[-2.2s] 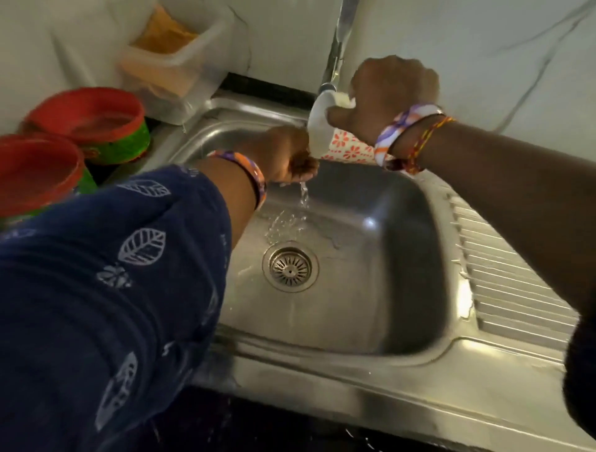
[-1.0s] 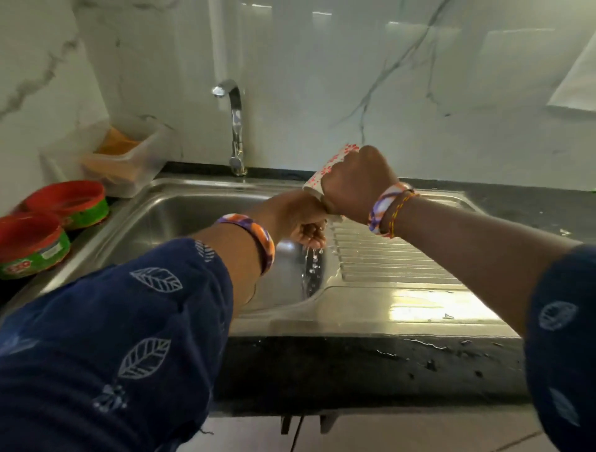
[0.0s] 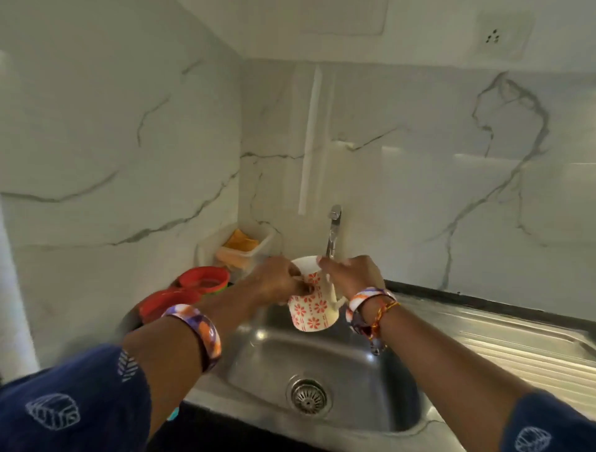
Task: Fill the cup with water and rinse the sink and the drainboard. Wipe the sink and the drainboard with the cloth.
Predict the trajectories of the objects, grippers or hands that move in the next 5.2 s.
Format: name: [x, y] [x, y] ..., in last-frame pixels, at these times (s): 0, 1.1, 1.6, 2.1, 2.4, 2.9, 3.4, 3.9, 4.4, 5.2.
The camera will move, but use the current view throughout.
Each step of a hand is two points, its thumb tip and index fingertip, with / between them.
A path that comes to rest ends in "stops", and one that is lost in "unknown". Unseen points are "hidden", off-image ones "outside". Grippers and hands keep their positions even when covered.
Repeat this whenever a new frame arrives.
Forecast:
white mug with red flowers: [313, 296] [292, 248] [289, 248] stops
orange cloth: [237, 248] [237, 248] [237, 248] [238, 250] [239, 242] [271, 202] [353, 262] [419, 313] [438, 310] [450, 295]
left hand: [313, 288]/[304, 281] [290, 237]/[286, 236] [287, 240]/[287, 239] [245, 246]/[247, 244] [240, 218]/[237, 221] [273, 166]/[290, 162] [350, 236]/[330, 251] [400, 292]/[397, 294] [422, 277]/[421, 290] [432, 247]/[440, 274]
right hand: [318, 257]/[325, 277] [292, 246]/[300, 245] [296, 252]/[300, 245] [293, 268]/[287, 265] [281, 270]/[278, 268] [271, 200]/[287, 208] [358, 251]/[360, 247] [432, 287]/[424, 289] [446, 286]/[444, 286] [468, 274]/[477, 273]

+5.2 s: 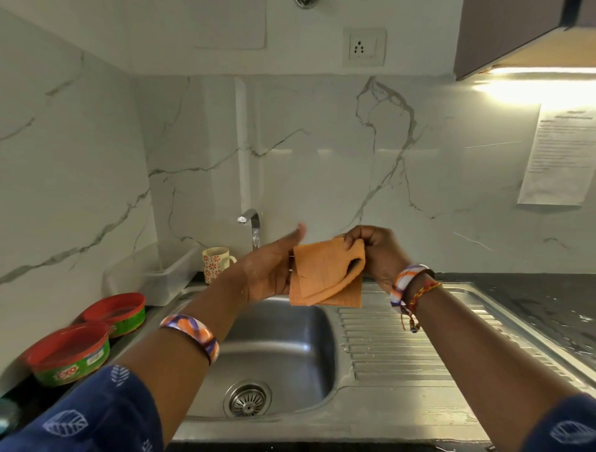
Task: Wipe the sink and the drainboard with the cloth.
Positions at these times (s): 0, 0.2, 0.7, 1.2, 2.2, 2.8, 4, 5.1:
orange cloth: [327, 273] [308, 262] [295, 282] [302, 282] [190, 292] [249, 299] [426, 283] [387, 276]
left hand: [307, 234]/[322, 257] [300, 251]/[303, 252] [281, 291]/[278, 292] [185, 311]/[181, 303] [170, 315]/[178, 309] [212, 319]/[212, 312] [341, 326]/[331, 304] [341, 325]/[328, 298]
right hand: [343, 252]/[338, 249] [333, 230]/[326, 226] [282, 277]/[282, 290] [313, 290]/[315, 275] [193, 290]/[191, 291] [260, 297]/[257, 301] [424, 289]/[427, 287] [379, 286]/[375, 273]

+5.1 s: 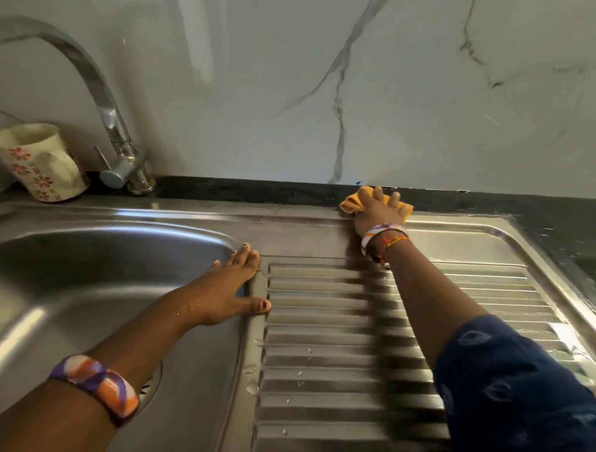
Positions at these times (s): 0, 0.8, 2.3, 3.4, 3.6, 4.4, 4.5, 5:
orange cloth: [372, 202] [335, 190] [405, 246] [259, 305] [236, 346] outside [572, 433] outside
left hand: [270, 299]/[257, 241] [247, 325]/[253, 280] [244, 408]/[219, 416] outside/[236, 427] outside outside outside outside
right hand: [356, 214]/[355, 189] [359, 204]/[344, 183] [405, 251]/[386, 234] [249, 322]/[238, 293] [230, 367]/[221, 336] [549, 432]/[590, 399] [524, 441]/[560, 397] outside/[246, 445]

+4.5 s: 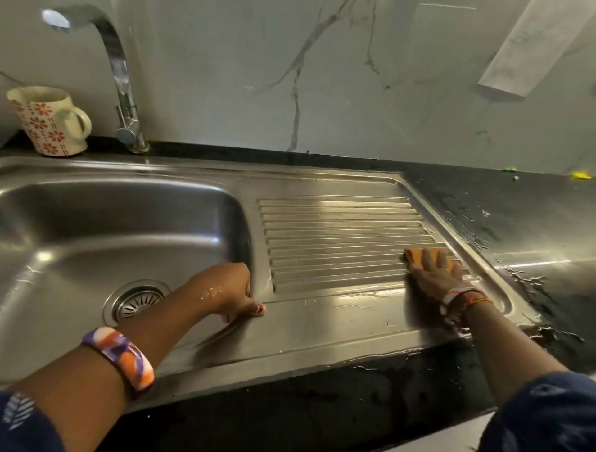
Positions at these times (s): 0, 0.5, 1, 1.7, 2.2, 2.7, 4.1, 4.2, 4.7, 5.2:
orange cloth: [426, 258] [284, 287] [503, 281] [389, 345] [335, 280] [443, 304] [459, 268] [455, 264] [296, 274] [314, 249]
left hand: [264, 309]/[239, 315] [235, 313]/[226, 321] [205, 319]/[194, 330] [196, 324]/[189, 336] [165, 352]/[175, 349] [168, 345]/[180, 345] [243, 331]/[213, 346] [245, 329]/[214, 339] [248, 326]/[220, 343] [223, 337]/[190, 337]
right hand: [407, 265]/[423, 248] [279, 301]/[270, 276] [498, 294]/[490, 284] [355, 368]/[365, 321] [353, 297]/[331, 261] [426, 324]/[428, 323] [447, 269]/[459, 268] [433, 270]/[445, 257] [292, 286]/[274, 278] [209, 315]/[212, 312]

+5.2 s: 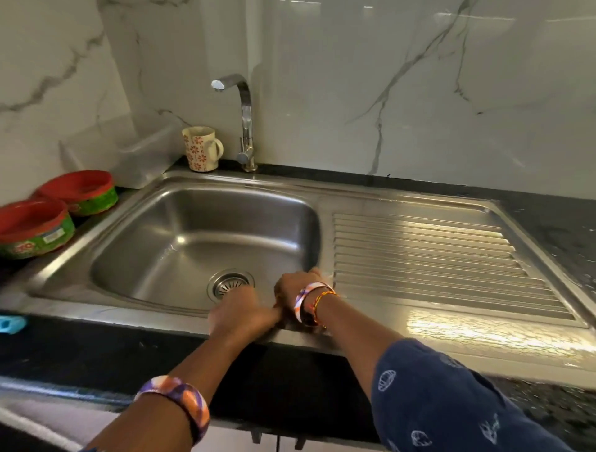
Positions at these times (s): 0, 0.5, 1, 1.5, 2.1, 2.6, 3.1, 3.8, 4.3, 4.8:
orange cloth: [376, 257] [394, 239] [562, 288] [439, 234] [360, 232] [292, 278] [320, 256] [515, 282] [391, 277] [294, 279]
left hand: [286, 313]/[262, 308] [316, 294]/[308, 296] [319, 261]/[313, 261] [323, 260]/[319, 259] [290, 303]/[295, 303] [279, 315]/[255, 318] [262, 317]/[252, 316] [295, 304]/[295, 299] [305, 307]/[299, 303] [275, 318]/[270, 316]
right hand: [279, 296]/[282, 296] [416, 251]/[404, 235] [514, 272]/[530, 268] [426, 242]/[413, 229] [355, 237]/[364, 219] [294, 272]/[292, 278] [320, 261]/[323, 264] [515, 289]/[523, 271] [390, 276]/[390, 251] [291, 278]/[286, 260]

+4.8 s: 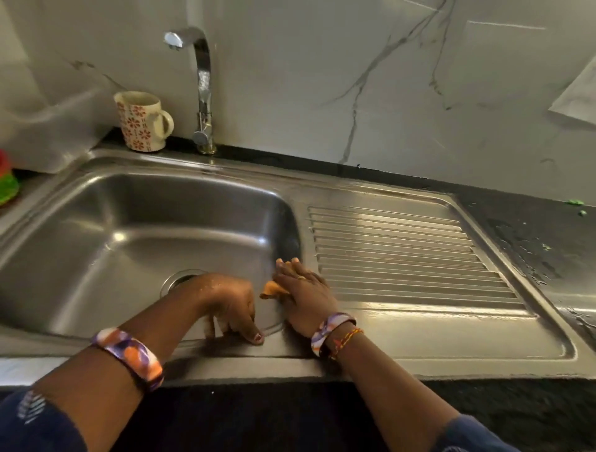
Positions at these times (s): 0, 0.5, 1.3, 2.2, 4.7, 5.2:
orange cloth: [276, 288] [466, 247] [347, 252] [473, 267] hidden [465, 231]
left hand: [261, 339]/[251, 334] [298, 282]/[293, 286] [302, 281]/[289, 294] [300, 252]/[297, 263] [332, 253]/[317, 232] [339, 255]/[321, 233]
right hand: [274, 288]/[265, 266] [469, 244]/[466, 245] [347, 255]/[354, 231] [453, 257]/[472, 249] unknown

